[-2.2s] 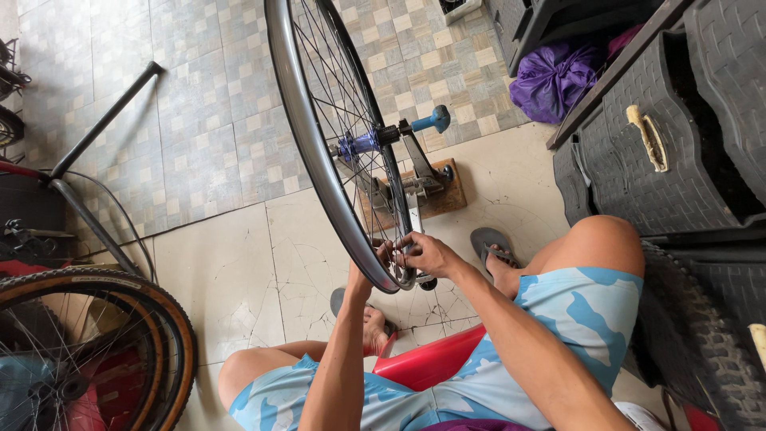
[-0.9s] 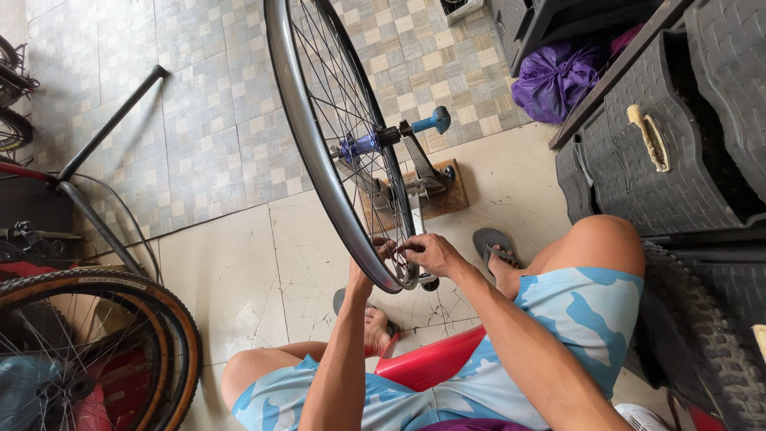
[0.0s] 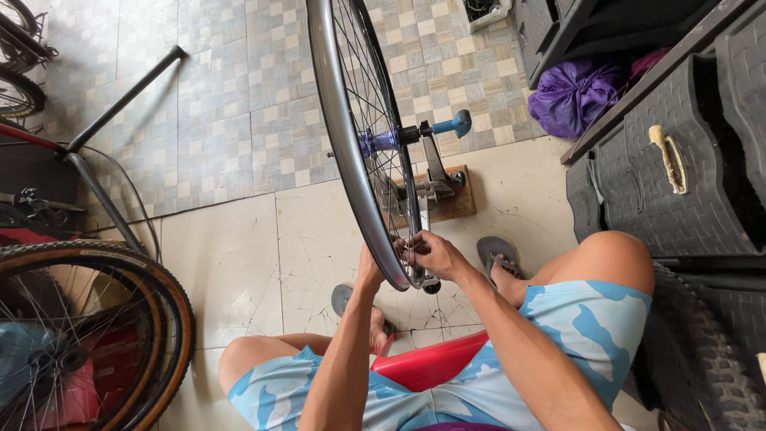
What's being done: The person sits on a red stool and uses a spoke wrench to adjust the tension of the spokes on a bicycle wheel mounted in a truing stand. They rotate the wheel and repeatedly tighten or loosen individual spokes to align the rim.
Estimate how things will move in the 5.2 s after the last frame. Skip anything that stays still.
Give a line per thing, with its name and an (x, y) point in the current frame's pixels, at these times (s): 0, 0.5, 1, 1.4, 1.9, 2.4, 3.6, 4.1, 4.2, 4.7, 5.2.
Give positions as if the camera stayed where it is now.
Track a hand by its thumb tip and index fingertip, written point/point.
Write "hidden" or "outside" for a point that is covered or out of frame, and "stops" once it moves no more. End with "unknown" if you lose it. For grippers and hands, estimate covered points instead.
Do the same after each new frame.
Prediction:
silver-rimmed bicycle wheel with blue hub: (375, 141) (383, 140) (381, 140) (382, 140) (383, 141) (382, 141) (381, 143) (385, 141) stops
small red spoke wrench: (409, 249) (419, 246) (429, 247) (428, 241) (429, 244) (430, 246) (427, 247) (433, 236) (434, 239) (431, 245) hidden
right hand: (407, 256)/(409, 248) (418, 245)/(415, 244) (413, 255)/(410, 252) (413, 244)/(412, 239) (406, 265)/(403, 245) (414, 253)/(410, 247) (418, 251)/(421, 255) (441, 227)/(437, 232) (440, 233)/(438, 236) (421, 249)/(425, 253) (419, 253)/(419, 246)

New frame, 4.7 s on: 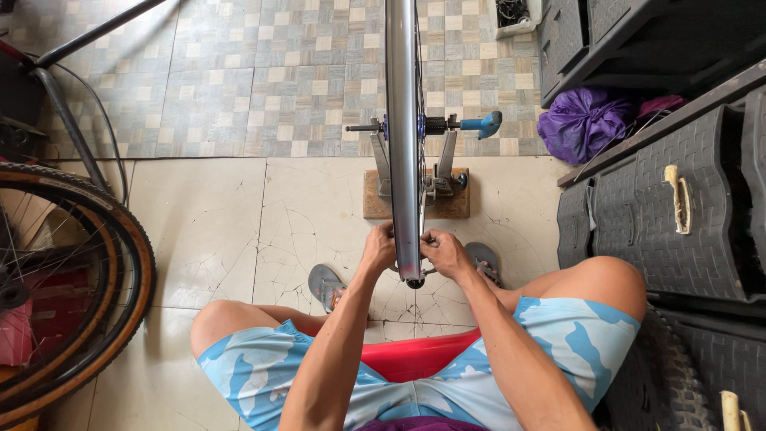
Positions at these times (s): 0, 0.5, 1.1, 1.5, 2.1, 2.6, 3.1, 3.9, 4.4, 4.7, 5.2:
small red spoke wrench: (425, 241) hidden hidden hidden hidden hidden hidden (425, 241) (433, 236) (450, 233) (441, 236)
left hand: (407, 233)/(405, 230) (409, 230)/(407, 226) (407, 228)/(402, 229) (408, 229)/(406, 232) (409, 229)/(407, 233) (408, 231)/(407, 231) (299, 235)/(366, 194) (410, 235)/(407, 231) (410, 229)/(410, 229) (410, 261)/(411, 260) (418, 262)/(415, 254)
right hand: (415, 243)/(418, 247) (414, 246)/(414, 239) (412, 251)/(411, 237) (415, 244)/(416, 235) (418, 243)/(417, 233) (415, 244)/(411, 241) (416, 243)/(414, 243) (419, 244)/(416, 241) (434, 232)/(435, 228) (453, 227)/(452, 223) (442, 230)/(441, 230)

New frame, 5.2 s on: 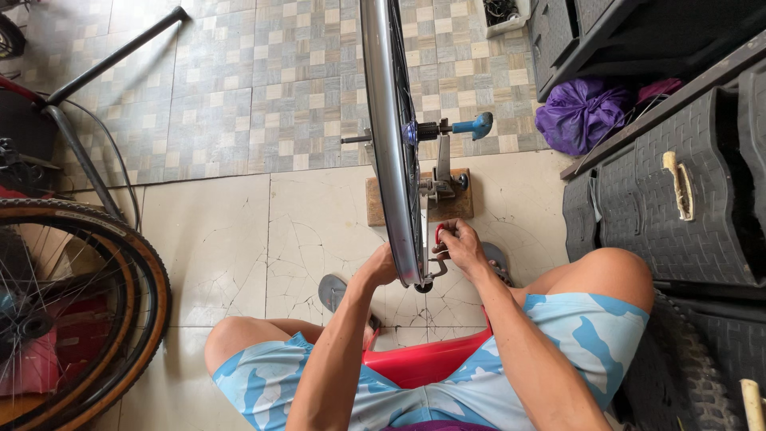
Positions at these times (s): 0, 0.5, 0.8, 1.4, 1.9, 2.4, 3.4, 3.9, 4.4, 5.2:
small red spoke wrench: (440, 236) (434, 238) (433, 238) (432, 240) (433, 240) (439, 239) (432, 247) hidden hidden (422, 239)
left hand: (420, 264)/(416, 255) (410, 259)/(410, 256) (412, 261)/(416, 258) (413, 265)/(418, 259) (409, 247)/(408, 249) (410, 250)/(412, 246) (407, 231)/(407, 231) (405, 232)/(404, 232) (399, 239)/(399, 234) (395, 239)/(393, 238)
right hand: (441, 230)/(440, 229) (436, 232)/(435, 232) (434, 234)/(433, 233) (433, 235)/(431, 235) (432, 236)/(430, 236) (424, 236)/(422, 236) (416, 264)/(428, 255) (411, 267)/(421, 260) (409, 265)/(410, 262) (417, 247)/(416, 240)

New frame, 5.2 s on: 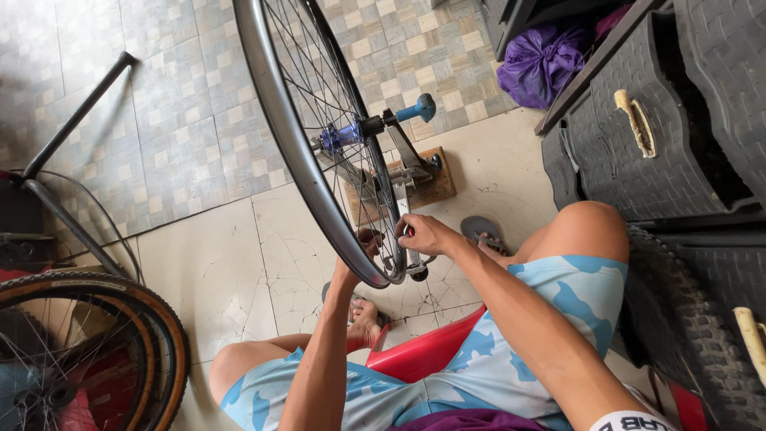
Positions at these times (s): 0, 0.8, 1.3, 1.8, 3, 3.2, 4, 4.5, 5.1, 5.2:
left hand: (379, 238)/(379, 237) (373, 242)/(373, 256) (400, 258)/(387, 264) (396, 258)/(395, 256) (394, 257)/(392, 257) (393, 254)/(393, 254) (394, 254)/(393, 258) (394, 258)/(395, 260) stops

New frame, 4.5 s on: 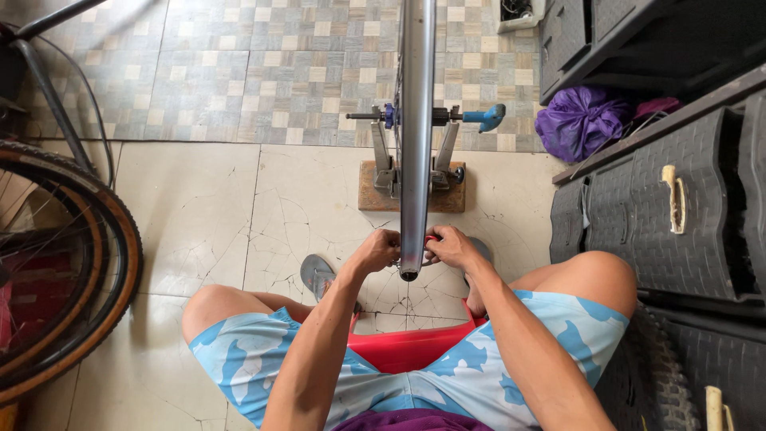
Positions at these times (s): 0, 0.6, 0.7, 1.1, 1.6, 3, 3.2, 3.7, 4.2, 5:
left hand: (407, 250)/(406, 252) (399, 247)/(400, 251) (400, 249)/(402, 252) (399, 242)/(400, 247) (400, 250)/(400, 249) (414, 233)/(412, 233) (411, 230)/(408, 231) (413, 232)/(411, 226) (415, 232)/(415, 227) (416, 226)/(411, 226)
right hand: (427, 241)/(422, 242) (427, 236)/(423, 230) (426, 238)/(422, 231) (426, 236)/(421, 228) (427, 233)/(425, 227) (418, 242)/(421, 243) (418, 246)/(416, 245) (420, 245)/(418, 238) (414, 250)/(422, 230) (419, 245)/(419, 237)

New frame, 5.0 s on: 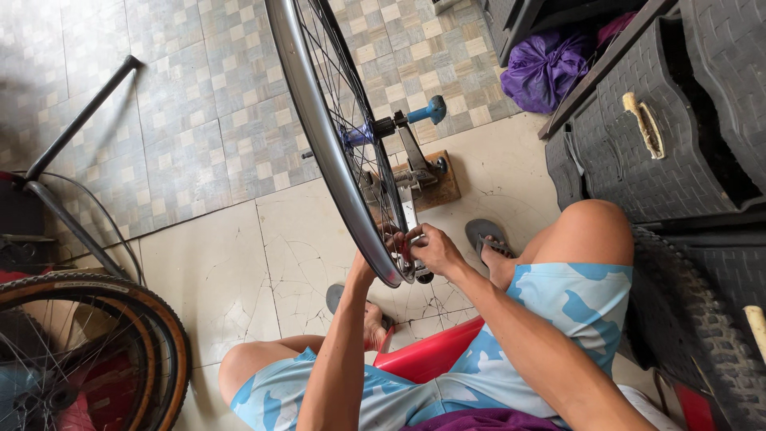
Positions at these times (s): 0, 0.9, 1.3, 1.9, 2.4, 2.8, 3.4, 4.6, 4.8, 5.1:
small red spoke wrench: (406, 244) (405, 244) (404, 243) (403, 244) (404, 244) (406, 242) (411, 228) (403, 243) stops
right hand: (411, 249)/(410, 241) (406, 237)/(406, 237) (407, 251)/(406, 245) (406, 251)/(403, 248) (401, 257)/(409, 244) (408, 242)/(405, 240) (414, 228)/(417, 232) (407, 249)/(407, 241) (404, 242)/(403, 238) (407, 250)/(402, 242)

